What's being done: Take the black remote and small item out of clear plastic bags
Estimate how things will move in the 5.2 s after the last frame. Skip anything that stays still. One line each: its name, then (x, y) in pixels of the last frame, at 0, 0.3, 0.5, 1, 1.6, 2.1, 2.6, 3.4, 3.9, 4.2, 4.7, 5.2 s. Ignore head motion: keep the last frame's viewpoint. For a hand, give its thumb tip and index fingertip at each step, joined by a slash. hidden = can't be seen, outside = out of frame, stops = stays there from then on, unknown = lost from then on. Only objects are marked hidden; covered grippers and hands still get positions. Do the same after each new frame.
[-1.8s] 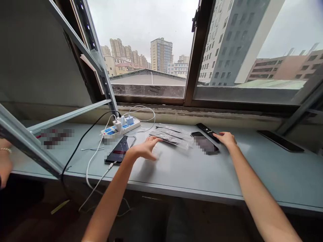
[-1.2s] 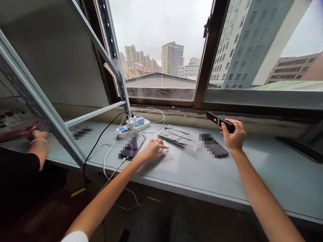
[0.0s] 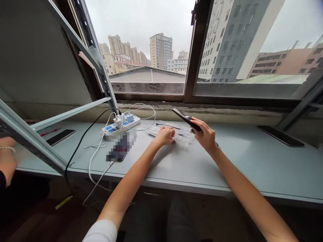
black remote control: (188, 120) (195, 123) (194, 121) (201, 118) (198, 125) (192, 128) (182, 132) (168, 132) (165, 139) (161, 138) (161, 139) (158, 141)
clear plastic bag: (173, 138) (166, 126) (165, 125) (168, 125) (169, 128) (167, 133) (168, 133) (168, 132) (169, 138) (166, 139) (166, 141) (161, 147)
dark item in clear plastic sleeve: (170, 126) (170, 126) (170, 126) (170, 126) (170, 126) (170, 126) (170, 126) (170, 126) (170, 126) (170, 126) (170, 126) (178, 128)
left hand: (172, 137)/(174, 139) (167, 125)/(171, 127) (168, 123)/(171, 125) (173, 124)/(171, 126) (175, 127)/(177, 125) (180, 135)/(178, 132) (183, 136)/(181, 129) (183, 138)/(181, 129) (189, 142)/(187, 135) (182, 143)/(178, 141) (183, 138)/(175, 130) (169, 130)/(166, 126)
right hand: (194, 127)/(189, 123) (201, 120)/(204, 117) (200, 121)/(201, 117) (214, 117)/(217, 111) (209, 118)/(212, 117) (194, 124)/(205, 122) (182, 132)/(185, 128) (185, 132)/(183, 126) (185, 140)/(183, 131) (189, 133)/(185, 126) (181, 138)/(181, 130) (177, 141)/(174, 136)

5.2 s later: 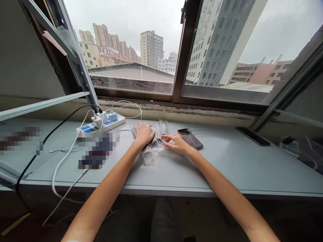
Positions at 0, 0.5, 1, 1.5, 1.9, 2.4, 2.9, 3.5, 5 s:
black remote control: (144, 143) (142, 142) (143, 141) (143, 141) (142, 137) (141, 137) (144, 135) (144, 131) (150, 130)
clear plastic bag: (146, 149) (140, 148) (143, 146) (143, 146) (143, 142) (142, 141) (146, 139) (152, 130) (156, 132)
slim black remote control: (153, 140) (150, 141) (147, 142) (151, 137) (155, 133) stops
clear plastic bag: (155, 144) (150, 146) (147, 146) (151, 143) (153, 139) stops
dark item in clear plastic sleeve: (159, 135) (159, 137) (166, 131) stops
dark item in clear plastic sleeve: (164, 129) (166, 132) (166, 135) (168, 133) (169, 132) (169, 132) (172, 130) stops
left hand: (155, 131)/(152, 127) (158, 135)/(156, 129) (158, 133)/(154, 127) (161, 144)/(156, 129) (143, 127)/(145, 125) (140, 131)/(143, 128) (144, 135)/(153, 128) (151, 132)/(155, 126) (157, 134)/(156, 131)
right hand: (163, 143)/(160, 138) (167, 141)/(164, 134) (169, 137)/(167, 136) (168, 141)/(165, 135) (170, 138)/(166, 133) (170, 140)/(165, 134) (160, 147)/(156, 141) (167, 135)/(164, 128) (165, 134)/(167, 136)

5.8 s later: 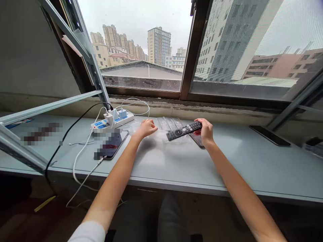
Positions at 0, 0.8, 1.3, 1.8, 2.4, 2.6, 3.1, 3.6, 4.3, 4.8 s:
black remote control: (184, 130) (166, 155) stops
clear plastic bag: (150, 128) (147, 134) (146, 133) (143, 127) stops
clear plastic bag: (165, 132) (165, 132) (165, 132) (165, 132) (169, 131) (169, 130) (169, 130) (171, 128) (171, 128) (170, 131)
left hand: (156, 128)/(152, 133) (155, 126)/(152, 122) (159, 128)/(156, 124) (167, 139)/(166, 138) (168, 130)/(168, 133) (171, 130)/(171, 133) (169, 129)/(170, 131) (175, 129)/(174, 132) (166, 135)/(174, 124) (167, 133)/(163, 134)
right hand: (200, 121)/(195, 121) (174, 147)/(176, 147) (171, 162)/(166, 154) (175, 142)/(175, 143) (190, 136)/(198, 132) (190, 136)/(198, 130) (190, 137)/(199, 131) (174, 133)/(172, 133) (179, 129)/(176, 130) (176, 136)/(174, 129)

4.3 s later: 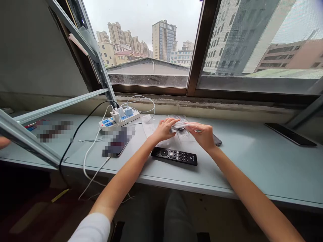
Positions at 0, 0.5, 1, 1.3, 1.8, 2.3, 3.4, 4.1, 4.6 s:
slim black remote control: (174, 126) (170, 128) (171, 126) (175, 124) (187, 119) (171, 136) (170, 141) stops
clear plastic bag: (178, 126) (177, 129) (176, 127) (168, 123) (158, 106) (150, 123) (145, 130) stops
left hand: (172, 133)/(180, 121) (173, 131)/(169, 132) (172, 130)/(165, 130) (168, 127)/(161, 128) (149, 115)/(152, 105) (160, 128)/(165, 123) (184, 132)/(180, 129) (185, 132)/(181, 132) (183, 139)/(185, 136)
right hand: (187, 127)/(183, 128) (183, 134)/(181, 127) (182, 130)/(181, 125) (187, 126)/(186, 123) (204, 115)/(201, 110) (177, 146)/(174, 146) (187, 126)/(184, 124) (183, 133)/(186, 132) (214, 122)/(210, 122)

